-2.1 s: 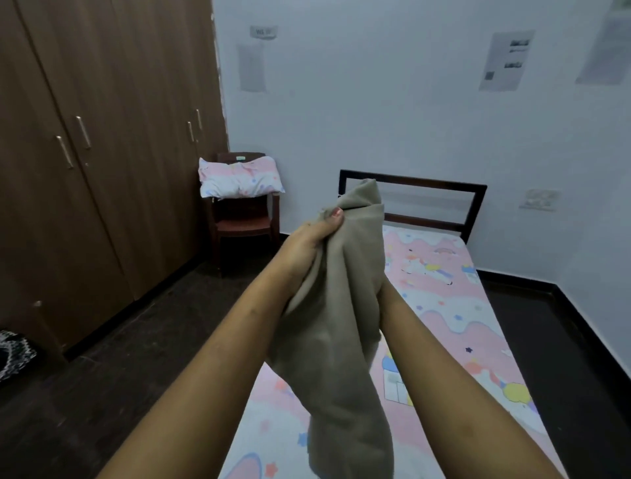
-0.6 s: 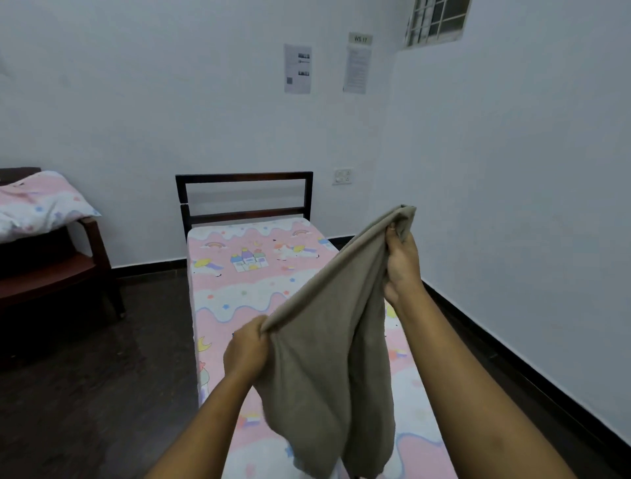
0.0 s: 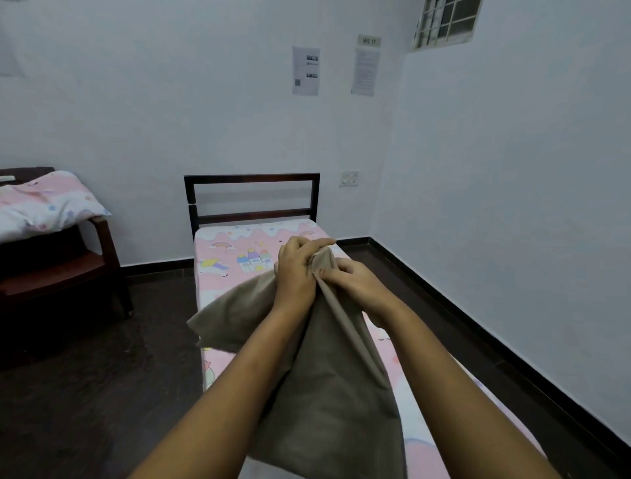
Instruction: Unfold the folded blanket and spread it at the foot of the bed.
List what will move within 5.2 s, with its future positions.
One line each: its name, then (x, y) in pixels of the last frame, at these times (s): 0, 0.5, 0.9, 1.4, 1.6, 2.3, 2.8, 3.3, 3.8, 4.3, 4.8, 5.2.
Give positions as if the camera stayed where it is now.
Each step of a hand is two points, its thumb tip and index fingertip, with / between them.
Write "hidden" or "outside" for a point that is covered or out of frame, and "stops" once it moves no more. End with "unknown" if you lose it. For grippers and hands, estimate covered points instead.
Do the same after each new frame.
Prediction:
olive-brown blanket: (325, 375) (321, 386) (300, 341) (273, 338) (283, 370) (322, 369) (330, 393) (330, 401) (309, 406) (321, 360) (317, 353) (275, 342)
left hand: (317, 256)/(337, 239) (287, 269)/(305, 243) (225, 250)/(235, 239) (208, 211)/(221, 206) (260, 215)/(271, 212) (289, 292)/(276, 288) (252, 287)/(261, 286) (264, 290)/(257, 291) (316, 272)/(303, 246) (304, 261)/(304, 258) (324, 262)/(322, 237) (295, 244)/(284, 215)
right hand: (317, 268)/(314, 276) (326, 267)/(313, 278) (414, 249)/(407, 256) (396, 300)/(406, 308) (344, 286)/(352, 294) (369, 213)/(351, 205) (369, 292)/(370, 251) (342, 264)/(328, 267) (296, 283)/(283, 259) (309, 248)/(309, 243) (327, 239)/(330, 241) (304, 262)/(324, 248)

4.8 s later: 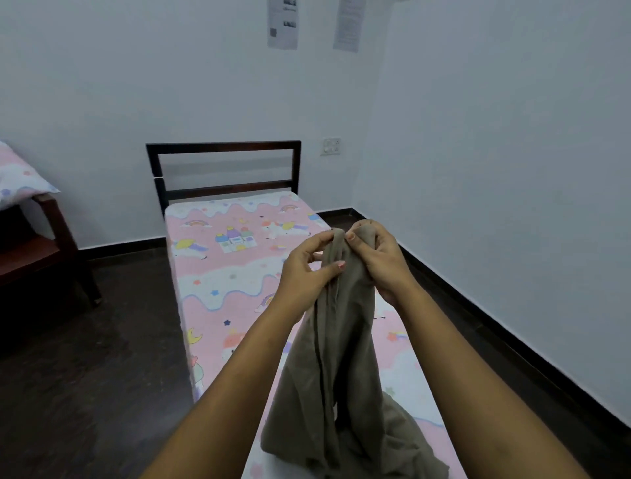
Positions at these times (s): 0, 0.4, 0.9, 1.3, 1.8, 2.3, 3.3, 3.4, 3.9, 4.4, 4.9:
olive-brown blanket: (342, 375) (288, 363) (279, 364) (282, 361) (285, 419) (283, 416) (247, 446) (247, 452) (240, 454) stops
left hand: (342, 262)/(339, 231) (303, 240)/(286, 202) (274, 182)/(253, 151) (276, 220)/(276, 197) (305, 314)/(317, 304) (254, 309)/(244, 284) (297, 340)/(302, 338) (303, 332)/(300, 336) (297, 321)/(298, 332) (293, 331)/(300, 339) (297, 316)/(300, 318)
right hand: (344, 233)/(348, 235) (317, 262)/(341, 245) (304, 366)/(311, 359) (319, 296)/(316, 308) (325, 297)/(309, 294) (318, 295)/(309, 304) (314, 334)/(309, 326) (305, 334)/(308, 316) (300, 347)/(292, 319) (310, 327)/(307, 314) (310, 323)/(309, 318)

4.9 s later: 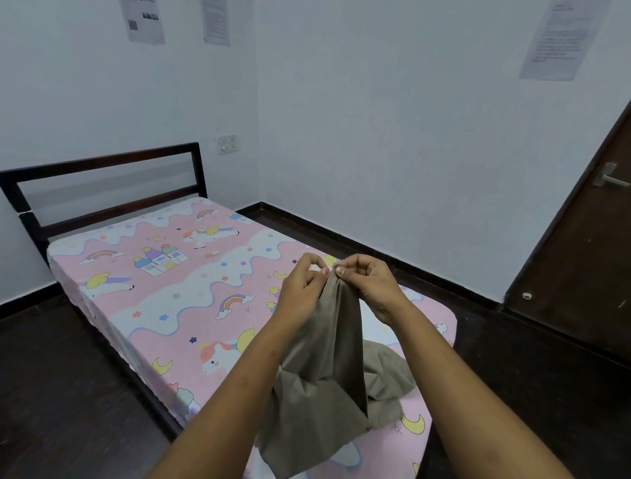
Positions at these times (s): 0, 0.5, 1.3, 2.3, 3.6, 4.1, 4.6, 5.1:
olive-brown blanket: (325, 383) (341, 348) (334, 345) (329, 367) (349, 330) (322, 353) (340, 360) (337, 352)
left hand: (325, 270)/(328, 270) (328, 301)/(302, 318) (300, 265)/(286, 288) (307, 253)/(312, 251) (282, 234)/(280, 248) (301, 233)/(319, 230) (340, 258)/(331, 260) (302, 296)/(312, 286)
right hand: (335, 272)/(335, 268) (372, 213)/(368, 210) (373, 184)/(369, 180) (359, 232)/(364, 230) (423, 194)/(419, 214) (349, 237)/(339, 244) (335, 231)/(335, 238) (375, 202)/(368, 206)

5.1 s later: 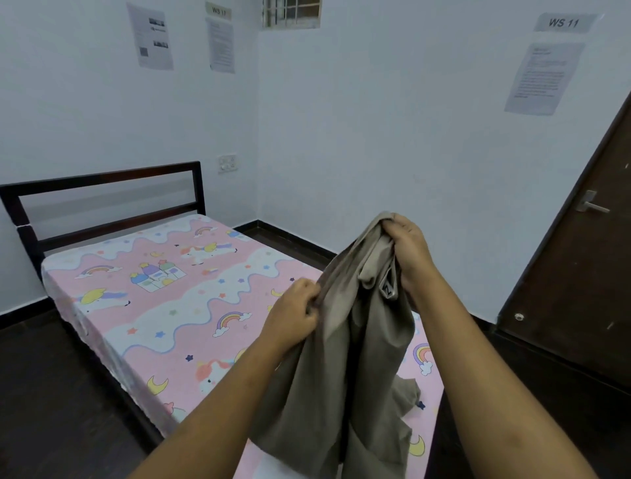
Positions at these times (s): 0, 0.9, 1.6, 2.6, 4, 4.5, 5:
olive-brown blanket: (345, 365) (367, 341) (347, 316) (304, 304) (337, 370) (335, 379) (338, 373)
left hand: (310, 311)/(319, 301) (362, 286)/(360, 288) (274, 175)/(283, 160) (191, 219)/(179, 225) (329, 245)/(323, 227) (325, 256)/(332, 239) (344, 255)/(339, 254)
right hand: (381, 223)/(376, 226) (389, 159)/(389, 176) (390, 181)/(415, 195) (455, 162)/(460, 167) (335, 233)/(332, 209) (335, 252)/(334, 239) (354, 237)/(347, 233)

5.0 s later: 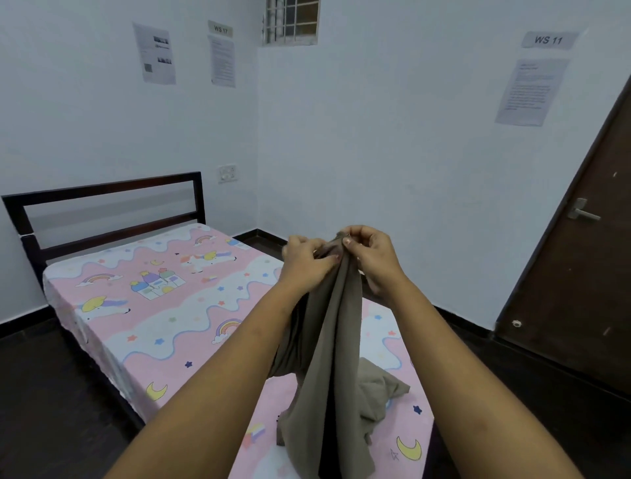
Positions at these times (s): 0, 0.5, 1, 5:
olive-brown blanket: (330, 370) (355, 351) (409, 411) hidden
left hand: (336, 259)/(332, 257) (324, 319)/(327, 303) (304, 409)/(306, 400) unknown
right hand: (345, 241)/(338, 237) (430, 187)/(426, 175) outside unknown

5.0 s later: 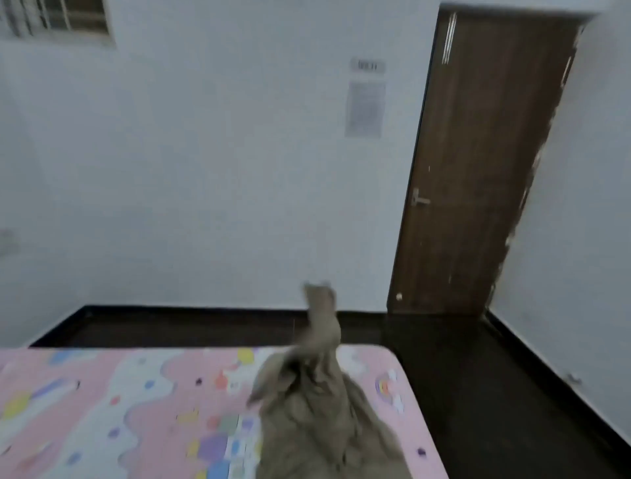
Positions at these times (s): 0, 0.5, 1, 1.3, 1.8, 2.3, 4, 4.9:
olive-brown blanket: hidden hidden outside outside outside hidden (296, 228) outside

